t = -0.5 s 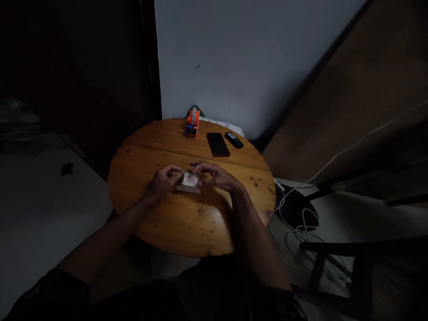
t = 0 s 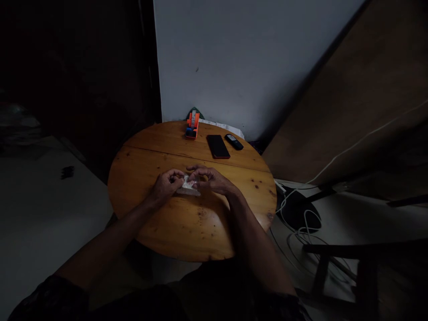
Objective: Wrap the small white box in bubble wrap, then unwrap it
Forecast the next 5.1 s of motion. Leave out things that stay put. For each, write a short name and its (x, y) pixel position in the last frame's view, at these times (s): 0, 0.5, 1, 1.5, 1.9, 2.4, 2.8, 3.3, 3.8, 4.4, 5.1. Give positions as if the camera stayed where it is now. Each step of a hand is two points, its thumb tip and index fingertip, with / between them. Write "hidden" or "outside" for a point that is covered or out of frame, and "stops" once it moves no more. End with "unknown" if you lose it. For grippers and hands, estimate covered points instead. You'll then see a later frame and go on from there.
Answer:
small white box: (189, 185) (191, 184) (185, 198) (186, 192) (187, 193) (188, 185) (187, 184) (188, 187) (188, 187) (190, 186) (237, 193)
bubble wrap sheet: (189, 185) (191, 183) (192, 186) (189, 180) (190, 179) (195, 175) (196, 178) (190, 178) (189, 194) (183, 188) (182, 187)
left hand: (185, 180)/(184, 177) (185, 181)/(184, 175) (190, 182)/(189, 181) (188, 178)/(189, 172) (185, 174)/(188, 171) (185, 174)/(183, 168) (182, 178)/(180, 171) (179, 171)/(183, 162) (175, 195)/(181, 183) (191, 217)/(188, 173) (198, 224)/(199, 189)
right hand: (192, 186)/(190, 182) (196, 166)/(199, 169) (206, 157)/(207, 159) (195, 172)/(199, 160) (206, 156)/(211, 152) (213, 176)/(209, 176) (215, 180)/(211, 180) (208, 171)/(209, 171) (196, 212)/(194, 215) (195, 194)/(195, 180) (224, 191)/(225, 179)

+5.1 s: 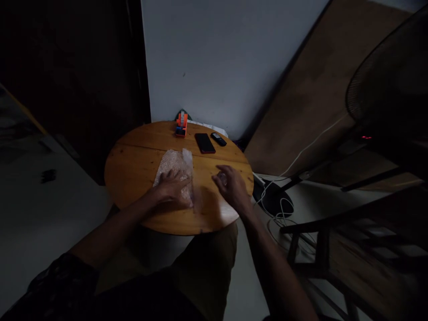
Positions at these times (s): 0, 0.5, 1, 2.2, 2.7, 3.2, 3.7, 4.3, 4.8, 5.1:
small white box: (223, 179) (225, 175) (225, 175) (178, 179) (192, 167) (186, 168) (181, 174) stops
left hand: (191, 208)/(190, 179) (193, 207)/(191, 180) (181, 198)/(180, 179) (201, 201)/(199, 183) (191, 194)/(191, 184) (178, 195)/(175, 167) (177, 196)/(175, 165) (177, 195)/(176, 166) (167, 202)/(174, 184) (171, 189)/(173, 192)
right hand: (212, 177)/(212, 168) (189, 177)/(189, 174) (195, 180)/(195, 168) (178, 177)/(177, 169) (190, 164)/(191, 166) (188, 176)/(186, 162) (185, 182)/(182, 170) stops

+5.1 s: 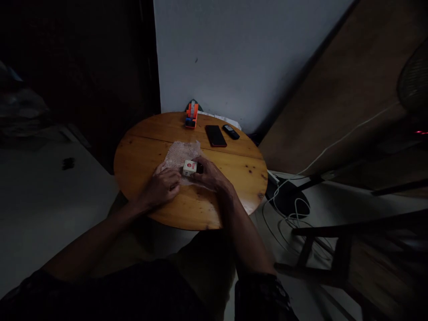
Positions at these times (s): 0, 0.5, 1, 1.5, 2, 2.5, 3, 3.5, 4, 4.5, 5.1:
bubble wrap sheet: (183, 164) (185, 162) (190, 160) (189, 160) (190, 163) (187, 160) (184, 162) (182, 161) (188, 160) (192, 161) (197, 164)
left hand: (178, 183)/(180, 185) (185, 174)/(185, 175) (188, 163)/(185, 163) (190, 163)/(186, 163) (190, 166)/(186, 164) (190, 165)/(188, 163) (176, 163)/(177, 156) (172, 166)/(165, 162) (179, 164)/(176, 164) (187, 169)/(190, 166) (192, 169)/(190, 169)
right hand: (193, 175)/(190, 164) (193, 172)/(191, 158) (198, 161)/(202, 164) (199, 159)/(204, 162) unknown

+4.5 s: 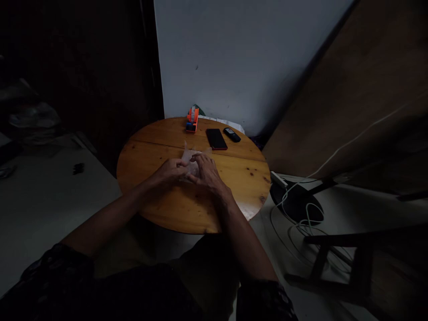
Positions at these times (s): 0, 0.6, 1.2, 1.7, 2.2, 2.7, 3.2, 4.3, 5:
left hand: (186, 172)/(189, 169) (191, 172)/(190, 172) (192, 174)/(193, 173) (192, 174)/(199, 166) (191, 175)/(197, 165) (190, 176)/(197, 157) (190, 171)/(187, 170) (190, 173)/(190, 167) (193, 170)/(192, 172)
right hand: (186, 175)/(188, 161) (204, 170)/(208, 163) (209, 174)/(223, 167) (207, 173)/(213, 161) (197, 165)/(206, 158) (192, 172)/(194, 157) (189, 177)/(190, 154) (195, 172)/(195, 156) (195, 173)/(191, 159)

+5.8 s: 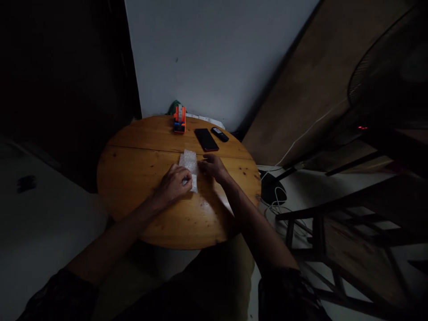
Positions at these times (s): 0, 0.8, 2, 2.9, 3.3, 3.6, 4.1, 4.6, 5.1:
bubble wrap sheet: (189, 171) (190, 168) (189, 183) (191, 180) (189, 178) (188, 180) (188, 180) (188, 177) (185, 177)
left hand: (189, 179)/(190, 182) (188, 180)/(188, 180) (183, 189)/(186, 178) (191, 184)/(191, 174) (189, 183)/(191, 172) (188, 181)/(188, 171) (188, 178)/(187, 170) (187, 174)/(186, 173) (185, 173)/(184, 169)
right hand: (198, 162)/(200, 156) (190, 158)/(196, 161) (195, 188)/(188, 185) (193, 175)/(192, 175) (189, 169)/(190, 169) (190, 170)/(189, 173) (190, 166)/(188, 168) (192, 170)/(186, 170) (189, 172)/(184, 176)

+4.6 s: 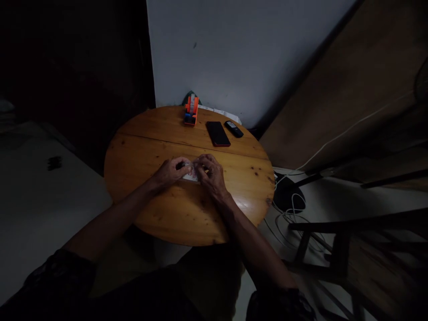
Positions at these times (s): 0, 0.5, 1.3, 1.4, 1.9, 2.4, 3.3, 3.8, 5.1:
left hand: (191, 168)/(190, 167) (189, 167)/(190, 163) (186, 164)/(189, 161) (186, 163)/(189, 161) (185, 163)/(187, 158) (185, 163)/(187, 155) (187, 165)/(187, 150) (180, 158)/(181, 150) (190, 180)/(193, 153)
right hand: (197, 164)/(191, 164) (194, 167)/(188, 170) (190, 170)/(187, 168) (189, 171)/(187, 169) (190, 171)/(187, 169) (193, 168)/(190, 163) (192, 171)/(190, 167) (202, 163)/(198, 160) (211, 156)/(208, 157)

